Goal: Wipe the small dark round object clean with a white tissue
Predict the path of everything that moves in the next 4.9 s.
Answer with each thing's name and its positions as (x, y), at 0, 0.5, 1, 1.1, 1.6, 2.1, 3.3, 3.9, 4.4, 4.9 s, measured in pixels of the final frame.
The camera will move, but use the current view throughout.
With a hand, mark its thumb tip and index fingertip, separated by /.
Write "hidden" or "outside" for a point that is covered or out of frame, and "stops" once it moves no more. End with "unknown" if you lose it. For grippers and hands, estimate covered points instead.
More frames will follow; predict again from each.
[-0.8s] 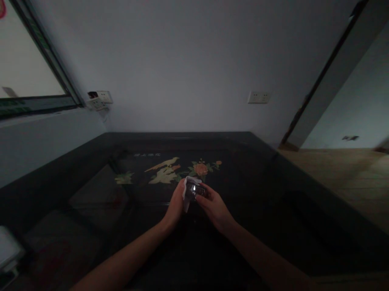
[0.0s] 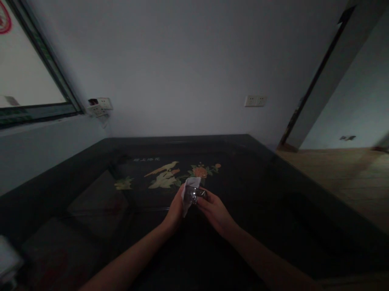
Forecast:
white tissue: (188, 191) (194, 196) (188, 191) (187, 189) (186, 189) (189, 197) (192, 194) (185, 194) stops
left hand: (185, 187)/(193, 186) (191, 198)/(196, 185) (184, 187)/(191, 184) (182, 186)/(190, 186) (180, 188)/(186, 184) (186, 196)/(196, 191) (188, 195)/(195, 184) (182, 189)/(187, 183) (184, 189)/(191, 184) unknown
right hand: (197, 201)/(196, 189) (196, 203)/(199, 189) (197, 200)/(195, 192) (198, 199)/(194, 192) (195, 202)/(193, 191) (192, 208)/(187, 201) (194, 205)/(194, 188) (193, 206)/(194, 188) stops

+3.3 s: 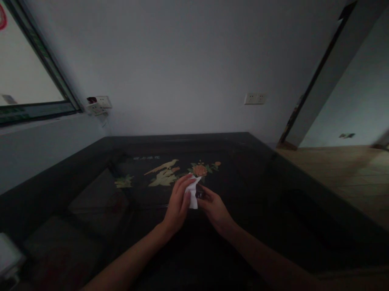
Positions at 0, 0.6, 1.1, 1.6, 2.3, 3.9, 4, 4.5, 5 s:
small dark round glass object: (198, 192) (195, 192) (197, 193) (190, 193) (195, 195) (195, 193) (198, 195) (194, 195) (194, 192)
white tissue: (193, 192) (185, 191) (188, 190) (188, 190) (187, 189) (187, 192) (193, 195) (187, 189) (185, 190)
left hand: (189, 192)/(195, 182) (182, 186)/(188, 181) (184, 186)/(191, 181) unknown

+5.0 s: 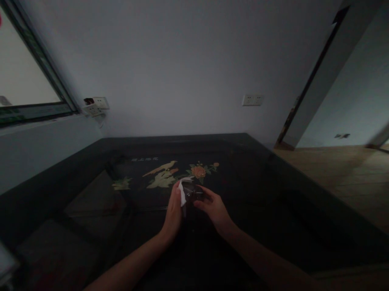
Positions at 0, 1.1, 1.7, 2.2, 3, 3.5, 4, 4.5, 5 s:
white tissue: (183, 192) hidden (183, 193) (186, 194) (183, 190) (193, 197) (182, 192) (192, 194) (182, 189)

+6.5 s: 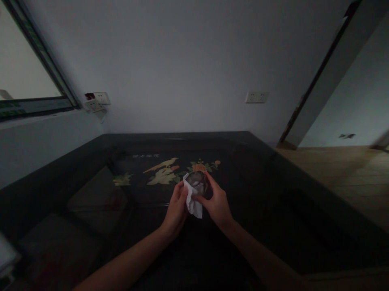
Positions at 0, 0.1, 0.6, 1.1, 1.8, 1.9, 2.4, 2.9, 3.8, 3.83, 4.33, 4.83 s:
small dark round glass object: (197, 183) (197, 182) (197, 186) (197, 196) (187, 195) (187, 196) (199, 193) (197, 193) (193, 190) (194, 191) (198, 196) (191, 195)
white tissue: (191, 200) (192, 200) (186, 193) (191, 194) (180, 183) (179, 183) (194, 193) (189, 195) (184, 194) (184, 193) (191, 198) (182, 187)
left hand: (189, 187)/(189, 181) (188, 187)/(188, 180) (185, 183)/(187, 172) (188, 192)/(191, 185) (176, 180)/(182, 179) (176, 180)/(182, 179) (192, 195)/(201, 185) (188, 190)/(194, 182) unknown
right hand: (194, 196)/(204, 172) (195, 195)/(204, 172) (192, 201)/(201, 174) (192, 207)/(193, 184) (190, 209)/(188, 185) (191, 208)/(187, 185) (194, 199)/(194, 187) (192, 201)/(196, 189) (192, 204)/(196, 184) stops

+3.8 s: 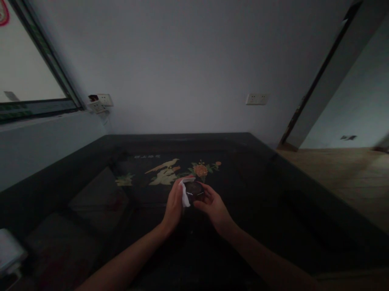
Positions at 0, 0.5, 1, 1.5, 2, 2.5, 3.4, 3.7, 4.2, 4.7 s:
white tissue: (185, 194) (192, 198) (183, 188) (188, 193) (191, 196) (183, 190) (184, 188) (186, 192) (191, 196) (183, 193)
left hand: (183, 186)/(191, 180) (190, 195)/(199, 189) (184, 180)/(191, 184) (184, 186)/(190, 180) (188, 189)/(197, 184) (180, 183)/(189, 181) (182, 181)/(192, 182) (183, 186)/(191, 182) (188, 191)/(197, 188) (181, 185)/(189, 181)

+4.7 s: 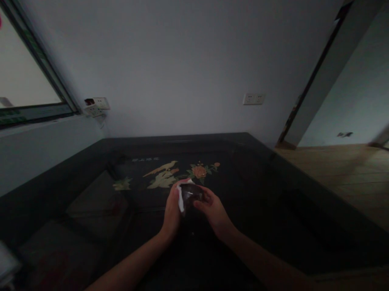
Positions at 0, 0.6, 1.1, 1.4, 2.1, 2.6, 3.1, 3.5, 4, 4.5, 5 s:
small dark round glass object: (192, 195) (191, 198) (191, 196) (198, 200) (190, 198) (199, 199) (189, 197) (197, 199) (189, 200) (198, 200) (191, 198)
white tissue: (182, 196) (181, 196) (180, 196) (193, 197) (182, 192) (194, 199) (194, 197) (194, 195) (194, 195) (195, 196) (181, 194)
right hand: (192, 203)/(195, 188) (190, 208)/(195, 191) (191, 205)/(196, 190) (191, 207)/(196, 194) (191, 207)/(196, 192) (193, 203)/(198, 192) (192, 206)/(197, 191) (191, 207)/(198, 193) (189, 211)/(196, 194) (191, 208)/(198, 192) (191, 207)/(197, 193)

